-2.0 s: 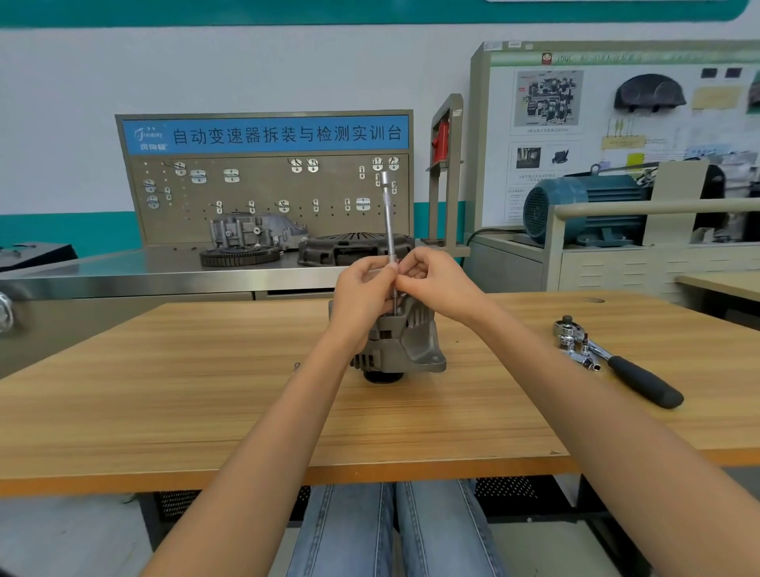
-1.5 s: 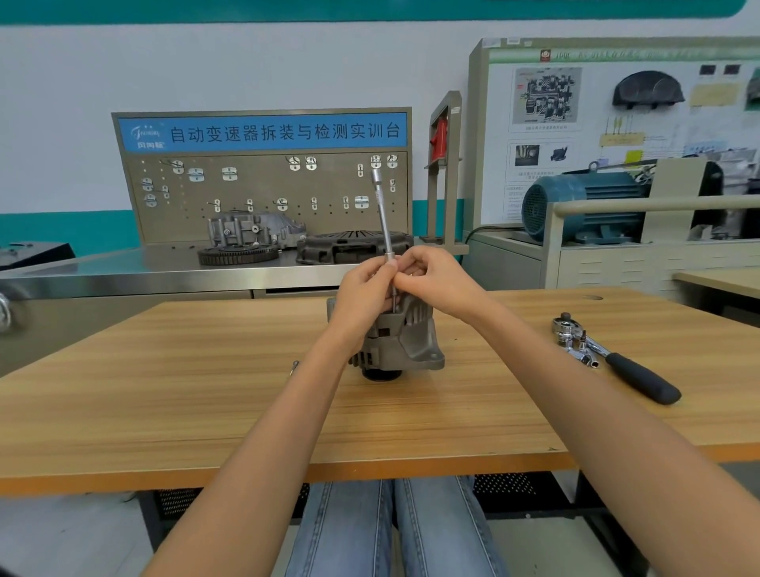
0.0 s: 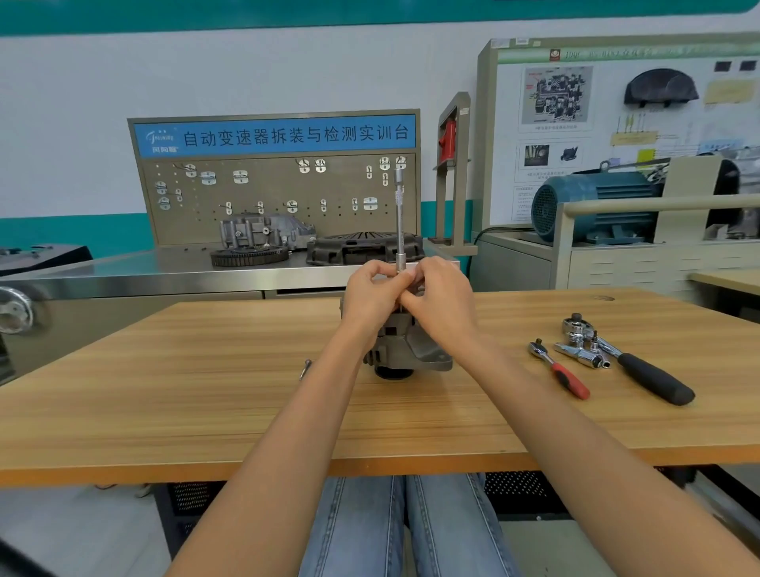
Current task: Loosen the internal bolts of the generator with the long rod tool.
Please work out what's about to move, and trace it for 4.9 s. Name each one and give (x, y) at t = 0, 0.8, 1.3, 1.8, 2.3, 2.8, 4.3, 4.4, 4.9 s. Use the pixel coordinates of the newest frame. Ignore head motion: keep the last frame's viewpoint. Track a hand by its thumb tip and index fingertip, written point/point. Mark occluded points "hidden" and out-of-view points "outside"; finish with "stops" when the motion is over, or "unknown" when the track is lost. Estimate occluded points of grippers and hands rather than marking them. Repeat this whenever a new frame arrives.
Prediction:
left hand: (414, 270)/(407, 276) (404, 275)/(411, 278) (405, 273)/(412, 281) (412, 259)/(403, 255) (408, 251)/(402, 250) (405, 252)/(401, 250) (414, 250)/(399, 253) (406, 251)/(403, 251) (412, 255)/(394, 252)

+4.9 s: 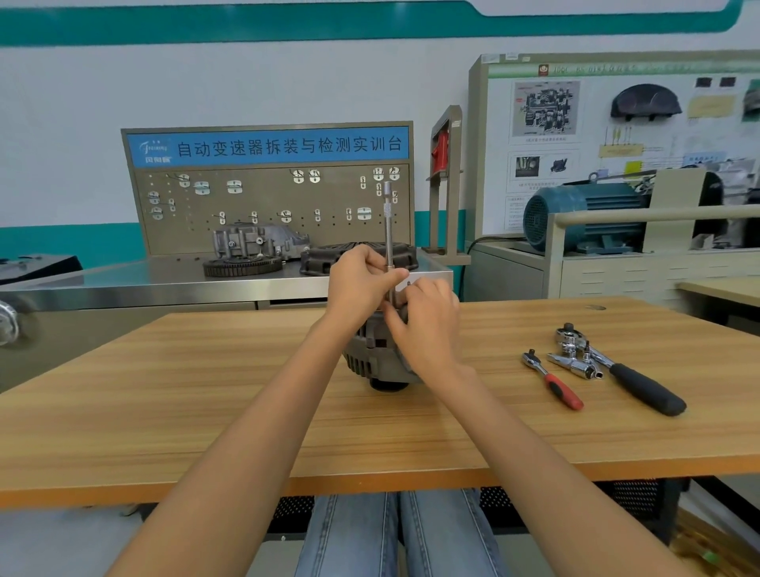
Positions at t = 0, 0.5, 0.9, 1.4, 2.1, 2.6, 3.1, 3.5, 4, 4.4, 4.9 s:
left hand: (406, 267)/(387, 264) (407, 268)/(392, 268) (400, 270)/(403, 266) (409, 271)/(396, 279) (407, 278)/(390, 274) (407, 275)/(385, 276) (395, 269)/(401, 267) (405, 273)/(393, 267) (406, 276)/(395, 276) (402, 279)/(397, 269) (408, 275)/(394, 277)

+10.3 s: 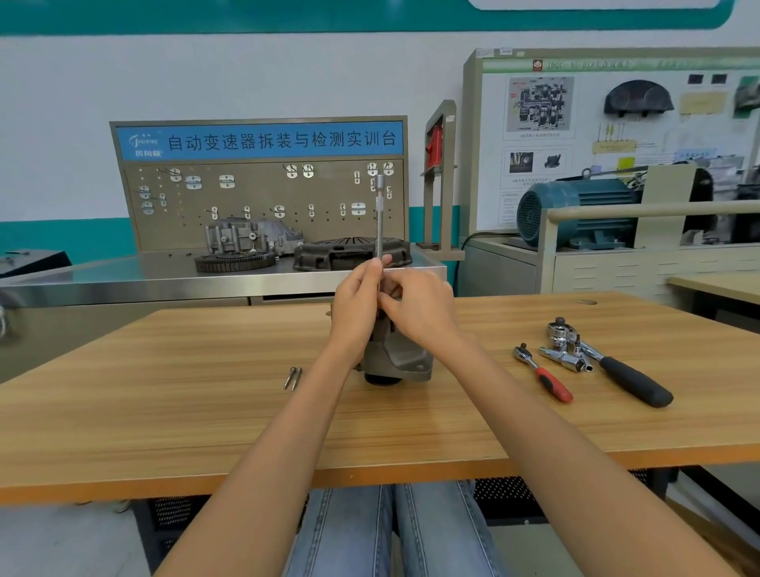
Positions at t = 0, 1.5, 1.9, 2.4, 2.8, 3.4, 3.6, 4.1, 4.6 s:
long silver socket rod tool: (379, 242) (380, 242) (377, 242) (399, 240) (403, 240) (393, 240) stops
left hand: (375, 262)/(391, 257) (382, 262)/(381, 258) (387, 261)/(376, 261) (391, 264)/(402, 249) (395, 262)/(408, 244) (402, 262)/(391, 255) (405, 259)/(391, 254) (402, 266)/(392, 258) (399, 249)/(402, 249)
right hand: (372, 285)/(374, 287) (372, 290)/(383, 297) (368, 293)/(383, 302) (383, 300)/(397, 310) (385, 301)/(401, 308) (378, 300)/(400, 309) (380, 298)/(401, 309) (378, 300)/(394, 309) (381, 294)/(400, 312)

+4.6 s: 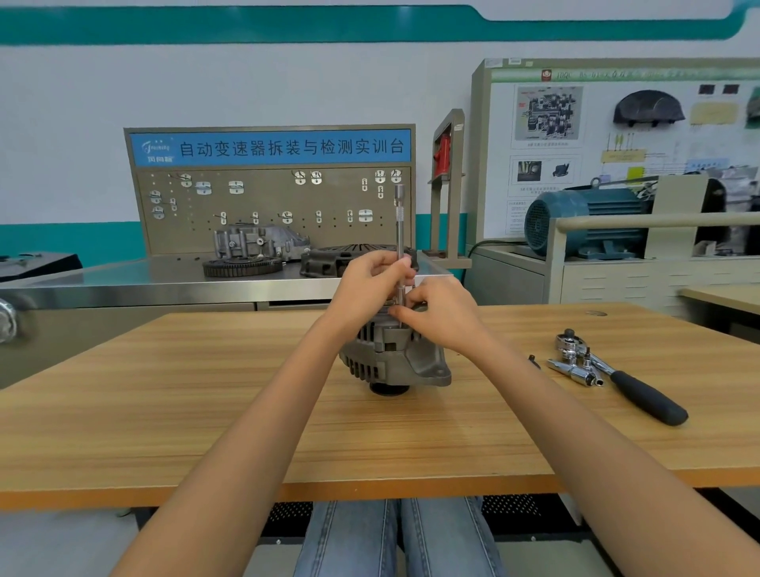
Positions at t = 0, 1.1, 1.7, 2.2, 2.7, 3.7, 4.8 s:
long silver socket rod tool: (400, 247) (399, 248) (396, 248) (378, 251) (396, 249) (401, 248) (407, 248)
left hand: (407, 259)/(410, 259) (414, 261)/(402, 262) (410, 267)/(393, 267) (399, 271)/(399, 271) (410, 272)/(410, 269) (412, 265)/(402, 266) (418, 266)/(410, 268)

